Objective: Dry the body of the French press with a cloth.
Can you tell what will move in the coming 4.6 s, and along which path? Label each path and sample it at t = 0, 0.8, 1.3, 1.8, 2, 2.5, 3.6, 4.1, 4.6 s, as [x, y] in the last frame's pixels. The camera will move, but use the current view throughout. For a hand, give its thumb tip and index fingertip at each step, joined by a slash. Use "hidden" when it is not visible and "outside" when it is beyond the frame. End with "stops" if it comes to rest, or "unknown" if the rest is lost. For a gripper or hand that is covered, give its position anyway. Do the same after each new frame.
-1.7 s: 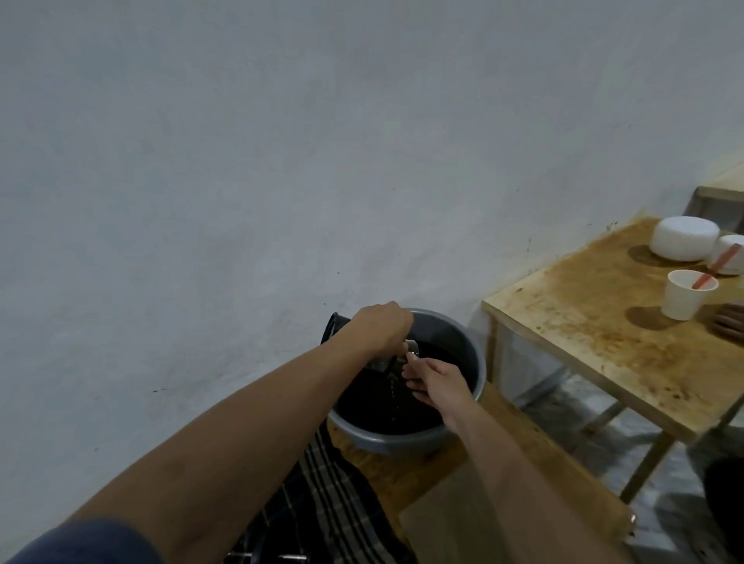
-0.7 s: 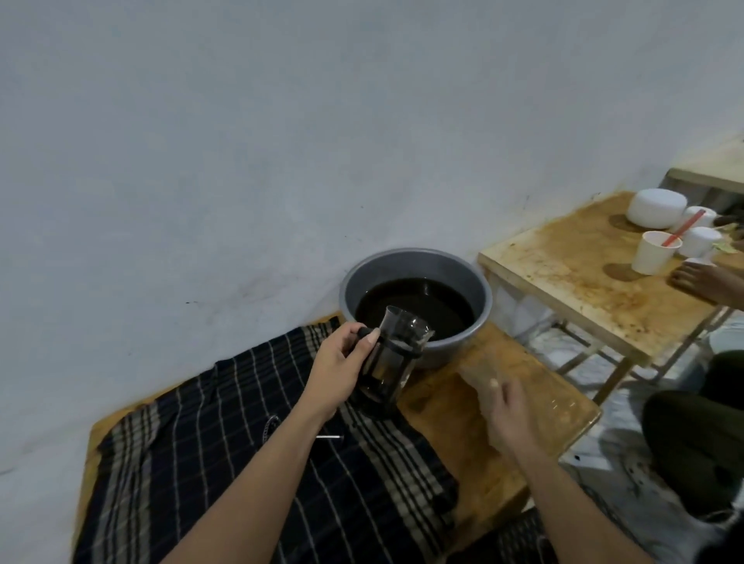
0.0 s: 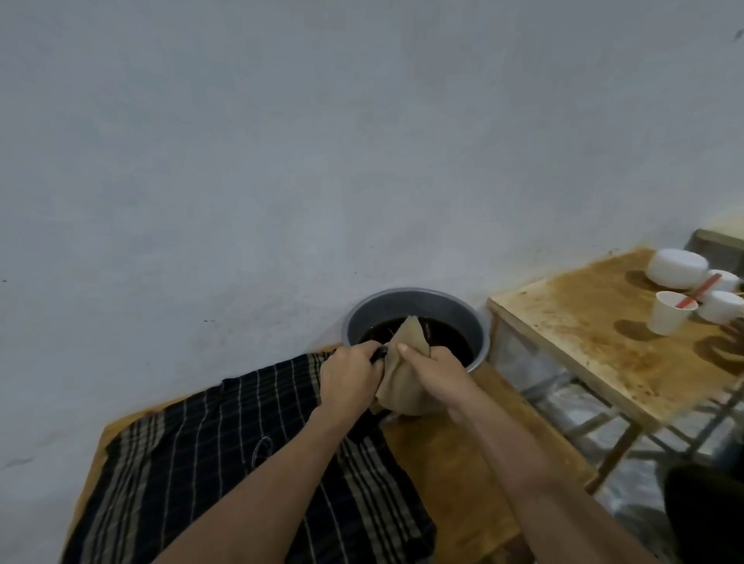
glass French press body with black frame: [379, 395] [364, 388] [382, 385] [381, 382] [375, 383] [365, 381] [346, 355] [336, 336] [347, 348]
beige drying cloth: [406, 370] [421, 369] [437, 335] [431, 346] [431, 314] [410, 363] [417, 323] [368, 352] [362, 374]
left hand: [378, 349]/[381, 357] [380, 333]/[365, 361] [371, 324]/[364, 360] [365, 325]/[361, 361] [367, 319]/[359, 358] [365, 321]/[349, 359] [310, 339]/[325, 354] [316, 344]/[318, 346] [329, 357]/[332, 350]
right hand: [395, 346]/[395, 355] [410, 365]/[407, 355] [458, 293]/[441, 308] [440, 296]/[418, 316] [440, 292]/[409, 302] [389, 358]/[384, 356] [429, 296]/[414, 305] [358, 368]/[355, 343] [381, 383]/[360, 354]

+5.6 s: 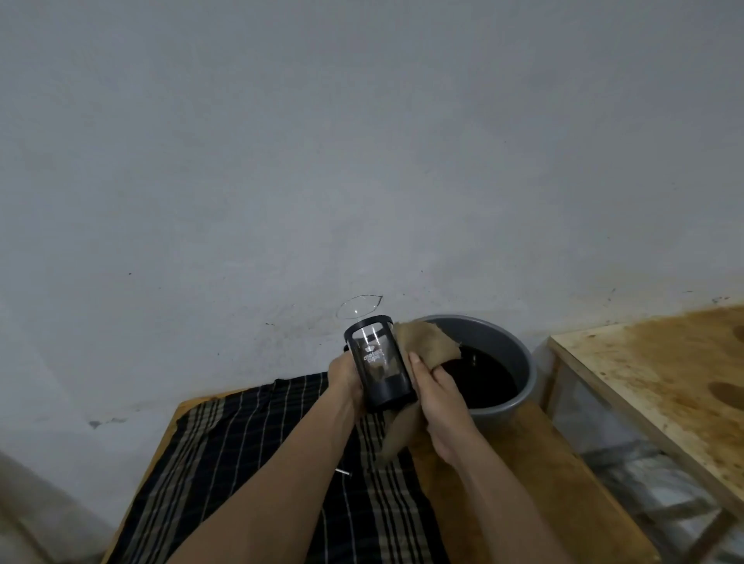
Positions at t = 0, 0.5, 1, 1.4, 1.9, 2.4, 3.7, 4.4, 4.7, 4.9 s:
glass French press body with black frame: [377, 356] [387, 371] [368, 330] [358, 326] [353, 370] [363, 387] [380, 376] [376, 382] [356, 376] [360, 387]
beige drying cloth: [418, 366] [427, 365] [422, 367] [409, 382] [394, 332] [395, 399] [406, 374] [405, 378] [383, 382] [395, 406]
left hand: [365, 354]/[377, 354] [380, 354]/[391, 359] [376, 351]/[377, 346] [321, 313]/[346, 331] [359, 310]/[341, 351] [396, 341]/[355, 365] [412, 328]/[377, 353] [401, 332]/[377, 349] [385, 322]/[357, 346] [409, 340]/[365, 346]
right hand: [410, 353]/[402, 353] [417, 353]/[400, 357] [400, 368]/[387, 379] [419, 354]/[418, 349] [385, 342]/[383, 341] [380, 398]/[366, 396] [386, 382]/[374, 381] [383, 385]/[367, 378] [390, 383]/[376, 371] [373, 411]/[360, 401]

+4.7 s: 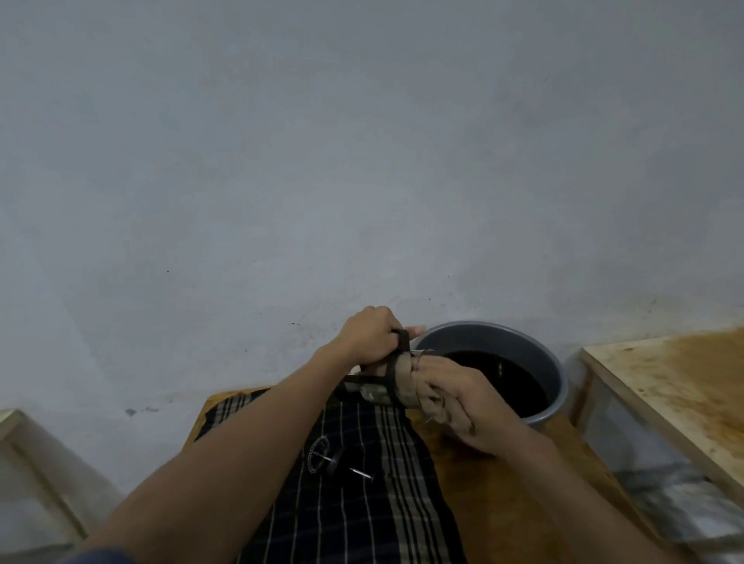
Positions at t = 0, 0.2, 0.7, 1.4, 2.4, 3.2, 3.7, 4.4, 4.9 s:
glass French press body with black frame: [381, 379] [385, 391] [386, 392] [413, 373] [421, 394] [389, 411] [382, 413] [382, 431] [397, 428]
beige drying cloth: [409, 387] [421, 411] [401, 404] [434, 384] [449, 391] [392, 419] [404, 410] [468, 396] [520, 462]
left hand: [412, 326]/[383, 349] [436, 346]/[392, 350] [438, 339]/[392, 353] [448, 325]/[401, 344] [460, 343]/[419, 362] [447, 374]/[410, 374] [439, 379]/[396, 382] [386, 370]/[375, 394] [368, 408]/[377, 420]
right hand: [417, 388]/[403, 376] [398, 416]/[385, 405] [401, 404]/[385, 398] [417, 387]/[398, 378] [428, 404]/[405, 394] [413, 422]/[397, 409] [382, 425]/[373, 419] [491, 405]/[470, 380] [523, 457]/[513, 447]

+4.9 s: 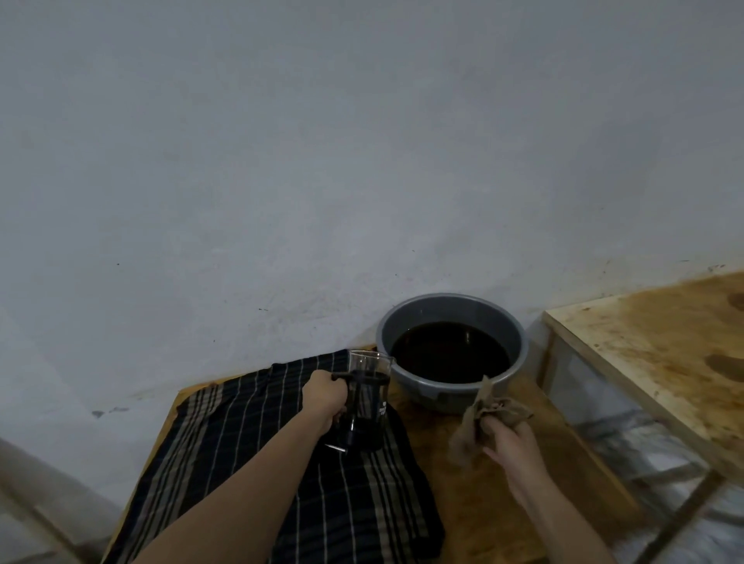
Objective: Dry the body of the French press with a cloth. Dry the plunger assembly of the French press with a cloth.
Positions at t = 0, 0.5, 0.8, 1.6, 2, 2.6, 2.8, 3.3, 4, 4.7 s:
glass French press body with black frame: [366, 401] [377, 409] [375, 386] [322, 332] [328, 339] stops
beige drying cloth: [485, 421] [450, 443] [469, 452] [469, 452] [469, 452] [469, 452] [469, 452] [469, 452] [460, 448] [443, 414]
metal plunger with black lid: [328, 444] [328, 444] [328, 444] [328, 444] [328, 444] [324, 455] [330, 455] [379, 440] [375, 471] [367, 437]
left hand: [337, 385]/[346, 395] [346, 394]/[354, 401] [339, 385]/[351, 390] [302, 341]/[304, 345] [308, 345]/[310, 346] [294, 400]/[296, 414] [302, 425]/[303, 431] [360, 410]/[366, 415] [374, 436]/[386, 444] [371, 419]/[381, 419]
right hand: [485, 416]/[476, 407] [442, 446]/[458, 417] [365, 417]/[372, 378] [321, 356]/[326, 331] [327, 363]/[336, 341] [334, 429]/[340, 426] [337, 461]/[343, 462] [400, 447]/[395, 463] [435, 466]/[447, 441] [452, 384]/[439, 386]

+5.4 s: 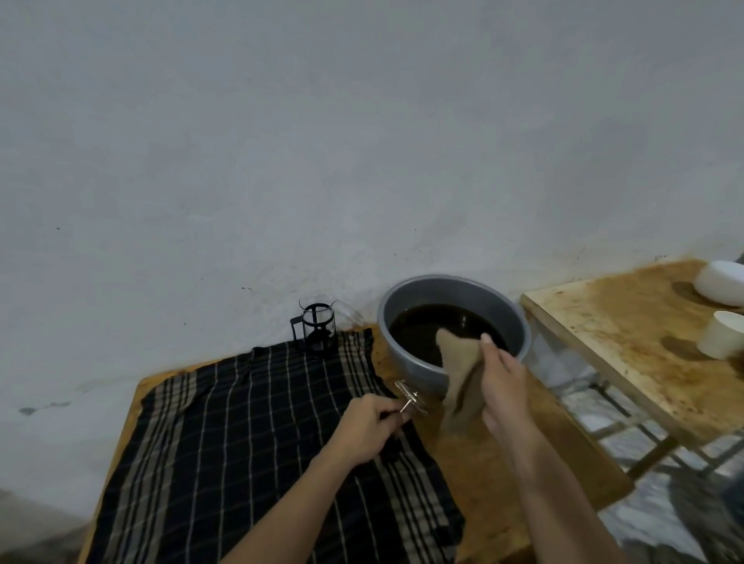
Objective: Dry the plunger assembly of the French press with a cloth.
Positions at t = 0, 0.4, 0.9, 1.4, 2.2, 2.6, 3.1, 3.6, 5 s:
beige drying cloth: [462, 374] [403, 378] [433, 352] [443, 378] [425, 375] [425, 382] [447, 369] [420, 368] [418, 352]
metal plunger with black lid: [393, 419] [399, 421] [392, 415] [390, 406] [388, 407] [401, 411] [395, 390] [399, 409] [401, 404]
left hand: [408, 410]/[421, 409] [412, 400]/[421, 408] [405, 396]/[421, 407] [399, 389]/[400, 414] [398, 373]/[402, 401] [424, 387]/[427, 398] [393, 380]/[388, 389] [405, 385]/[397, 398] [406, 390]/[405, 395]
right hand: [484, 334]/[468, 351] [406, 372]/[397, 376] [436, 342]/[424, 340] [460, 338]/[447, 335] [417, 338]/[410, 327] [412, 351]/[416, 364] [468, 333]/[458, 330] [419, 356]/[425, 359] [424, 362]/[418, 341]

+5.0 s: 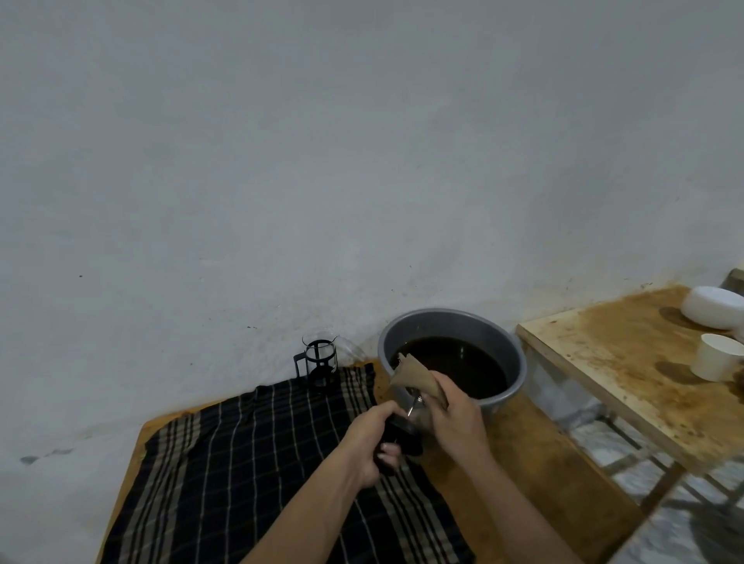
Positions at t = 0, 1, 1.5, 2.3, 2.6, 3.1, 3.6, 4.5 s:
beige drying cloth: [418, 381] [413, 377] [421, 383] [413, 398] [392, 391] [407, 385] [406, 358] [400, 348]
metal plunger with black lid: [403, 431] [400, 417] [413, 420] [396, 416] [390, 406] [389, 397] [394, 394] [396, 374]
left hand: [408, 418]/[407, 424] [393, 396]/[403, 407] [411, 406]/[412, 411] [374, 391]/[396, 408] [367, 392]/[393, 397] [360, 381]/[384, 390] [374, 378]/[400, 386] [374, 355]/[398, 364]
right hand: [424, 389]/[417, 370] [414, 375]/[407, 377] [411, 393]/[400, 392] [421, 370]/[409, 375] [384, 396]/[375, 391] [399, 370]/[397, 394] [395, 369]/[389, 379] [386, 360]/[376, 355]

